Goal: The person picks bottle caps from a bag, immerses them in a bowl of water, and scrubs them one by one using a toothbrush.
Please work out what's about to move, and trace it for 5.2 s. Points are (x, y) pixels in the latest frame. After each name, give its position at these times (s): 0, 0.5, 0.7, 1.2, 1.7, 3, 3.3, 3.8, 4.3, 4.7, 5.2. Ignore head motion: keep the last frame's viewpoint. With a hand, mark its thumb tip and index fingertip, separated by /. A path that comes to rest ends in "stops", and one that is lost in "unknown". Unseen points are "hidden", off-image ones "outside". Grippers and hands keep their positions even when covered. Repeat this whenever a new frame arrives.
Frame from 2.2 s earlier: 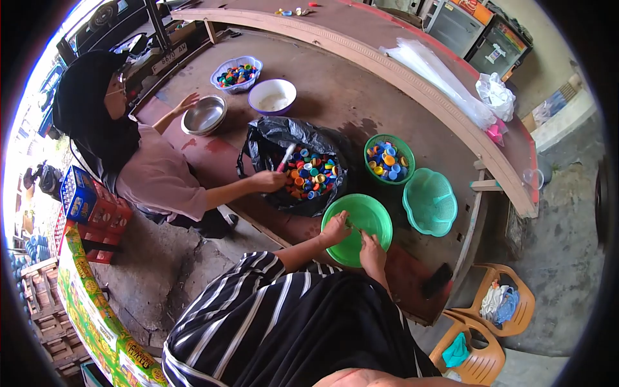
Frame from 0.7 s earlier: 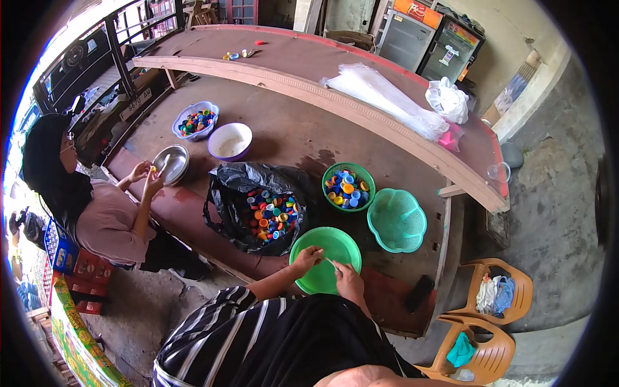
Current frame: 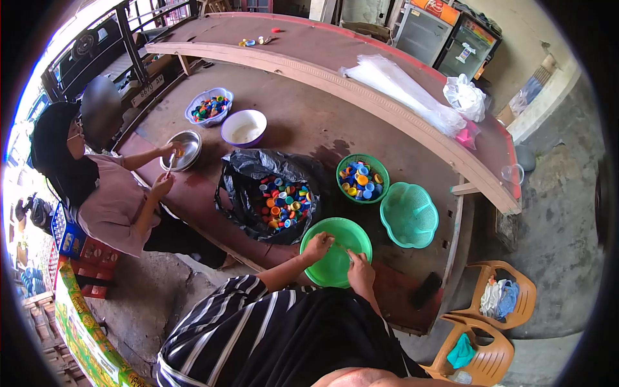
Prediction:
left hand: (334, 239)/(332, 237) (331, 241)/(333, 242) (329, 245)/(329, 238) (332, 251)/(330, 245) (330, 248)/(327, 241) (327, 237)/(329, 239) (321, 229)/(328, 233) (327, 236)/(333, 238) (322, 231)/(323, 232) (326, 232)/(328, 238) (326, 242)/(327, 240)

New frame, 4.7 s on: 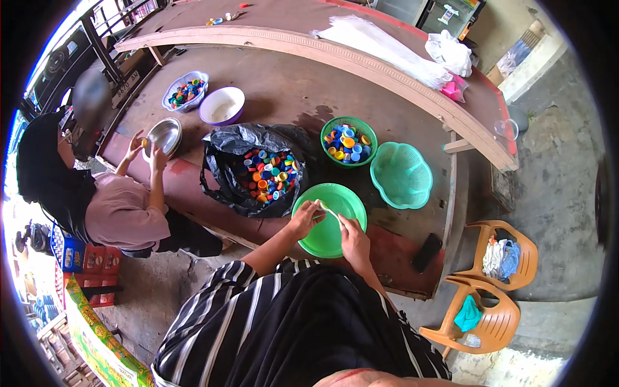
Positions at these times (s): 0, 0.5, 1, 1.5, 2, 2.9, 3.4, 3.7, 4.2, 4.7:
pale green and white toothbrush: (335, 216) (330, 218) (334, 217) (335, 216) (343, 214) (355, 218) (349, 209) (349, 221) (335, 207) (345, 220)
dark blue printed bottle cap: hidden hidden hidden hidden hidden hidden hidden hidden (300, 195) (327, 216)
left hand: (316, 200)/(319, 205) (318, 210)/(319, 208) (320, 214)/(318, 209) (321, 217)/(317, 211) (321, 219)/(319, 211) (334, 169)/(333, 158) (276, 178)/(276, 168) (271, 171)/(269, 167) (305, 195)/(302, 191) (328, 215)/(328, 211)
right hand: (342, 227)/(341, 216) (339, 229)/(337, 217) (342, 229)/(339, 216) (343, 230)/(340, 216) (349, 230)/(348, 216) (361, 231)/(361, 218) (357, 222)/(355, 209) (357, 234)/(355, 222) (344, 216)/(339, 207) (351, 233)/(350, 220)

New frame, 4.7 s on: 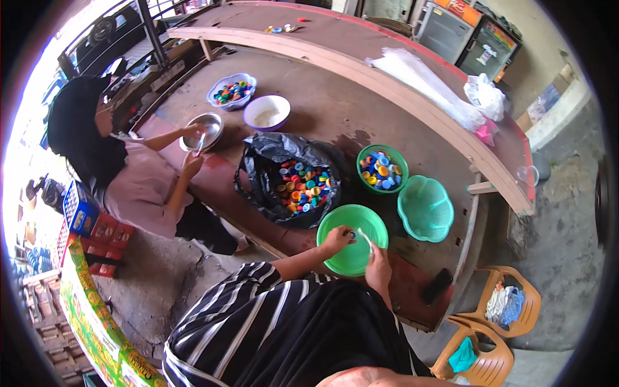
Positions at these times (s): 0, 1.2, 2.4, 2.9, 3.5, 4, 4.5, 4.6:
dark blue printed bottle cap: (351, 235) (345, 235) (345, 229) (345, 228) (341, 225) (341, 230) (341, 231) (347, 234)
left hand: (353, 235)/(353, 231) (349, 242)/(348, 232) (341, 224)/(347, 227) (343, 222)/(348, 225) (345, 232)/(345, 223) (345, 236)/(345, 228) stops
right hand: (372, 255)/(373, 242) (368, 253)/(367, 241) (366, 254)/(365, 239) (362, 253)/(363, 238) (365, 249)/(364, 238) (368, 245)/(367, 237) (365, 243)/(365, 240) (370, 242)/(371, 240)

